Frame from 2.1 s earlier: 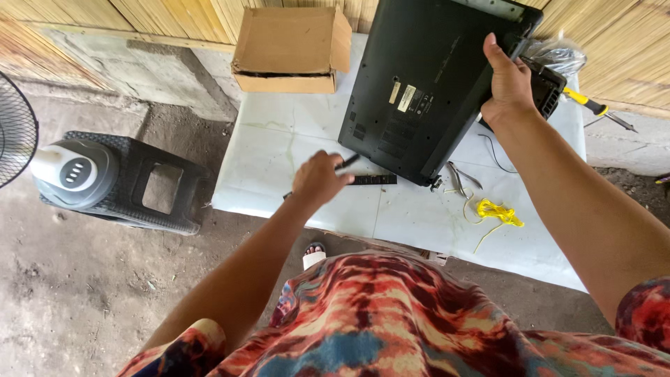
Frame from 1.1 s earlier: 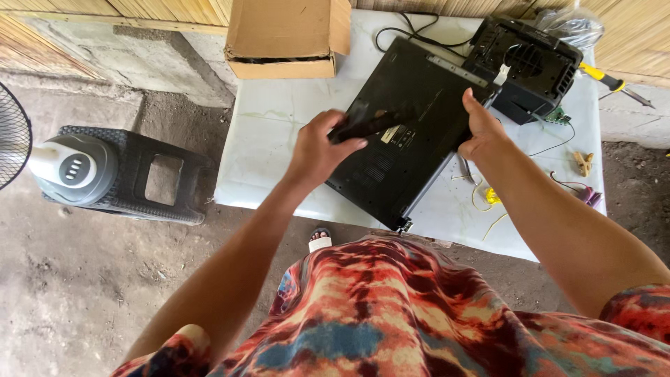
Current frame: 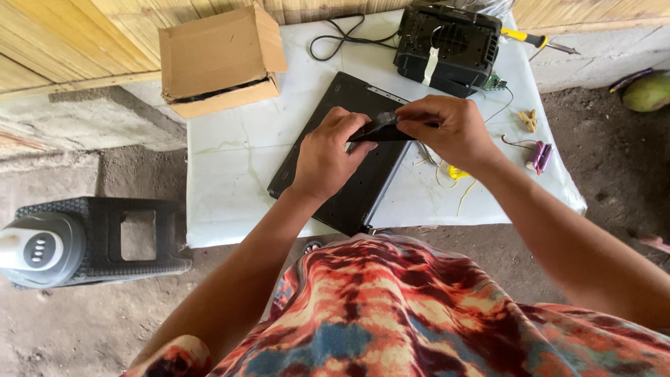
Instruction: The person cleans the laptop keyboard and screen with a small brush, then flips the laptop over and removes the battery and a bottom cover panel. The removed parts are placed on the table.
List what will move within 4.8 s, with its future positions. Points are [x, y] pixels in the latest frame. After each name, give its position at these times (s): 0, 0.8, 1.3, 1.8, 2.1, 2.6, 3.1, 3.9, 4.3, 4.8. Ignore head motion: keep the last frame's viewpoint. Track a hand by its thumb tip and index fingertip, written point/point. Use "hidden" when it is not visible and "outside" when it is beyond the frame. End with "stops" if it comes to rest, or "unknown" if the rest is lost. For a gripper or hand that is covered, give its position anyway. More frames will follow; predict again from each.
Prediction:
small black brush: [354, 137] [402, 135] [386, 142] [339, 141] [377, 133] [327, 119] [326, 122] [345, 132] [341, 136] [384, 148]
narrow black plastic cover panel: [392, 130] [448, 139] [428, 147] [409, 129] [411, 132] [407, 133] [406, 131] [417, 134] [409, 140] [440, 142]
left hand: [371, 143]/[365, 125] [421, 147]/[416, 124] [409, 150]/[397, 130] [384, 117]/[352, 145] [400, 104]/[377, 133] [361, 89]/[344, 120] [361, 94]/[344, 124] [383, 107]/[364, 133] [377, 115]/[357, 137] [409, 129]/[389, 145]
right hand: [405, 126]/[403, 115] [579, 156]/[600, 145] [439, 150]/[427, 150] [417, 138]/[408, 129] [409, 138]/[400, 134] [416, 138]/[406, 135] [418, 134]/[404, 134] [430, 133]/[411, 136] [423, 139]/[408, 141] [439, 128]/[433, 142]

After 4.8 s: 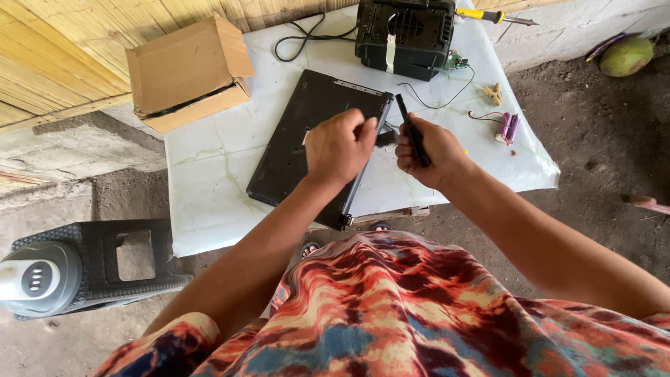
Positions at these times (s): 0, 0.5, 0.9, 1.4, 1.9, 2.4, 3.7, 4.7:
small black brush: [354, 142] [355, 121] [360, 120] [359, 131] [348, 138] [344, 131] [366, 140] [359, 140]
narrow black plastic cover panel: [412, 130] [402, 145] [397, 146] [398, 150] [405, 142] [407, 144] [398, 137] [395, 139]
left hand: [376, 120]/[359, 139] [368, 96]/[354, 114] [368, 96]/[355, 115] [372, 102]/[358, 121] [368, 111]/[353, 127] [366, 104]/[351, 122] [386, 115]/[371, 130] [378, 115]/[362, 131]
right hand: [409, 115]/[405, 131] [400, 127]/[393, 137] [391, 140]/[383, 132] [390, 144]/[381, 135] [400, 137]/[391, 128] [406, 134]/[397, 133] [411, 123]/[394, 122] [399, 129]/[390, 131]

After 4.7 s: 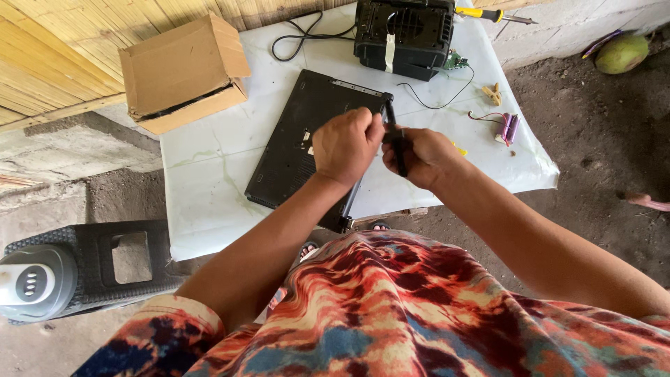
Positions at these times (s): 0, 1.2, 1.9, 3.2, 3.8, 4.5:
small black brush: [359, 139] [334, 110] [333, 104] [325, 109] [318, 118] [317, 110]
narrow black plastic cover panel: [396, 138] [371, 99] [371, 93] [362, 91] [359, 93] [355, 91]
left hand: [379, 114]/[362, 130] [357, 93]/[360, 94] [355, 88]/[360, 86] [349, 93]/[343, 102] [343, 99]/[336, 110] [343, 92]/[340, 98]
right hand: [399, 129]/[390, 131] [387, 94]/[372, 97] [370, 97]/[369, 94] [359, 106]/[370, 85] [354, 110]/[370, 93] [354, 110]/[370, 90]

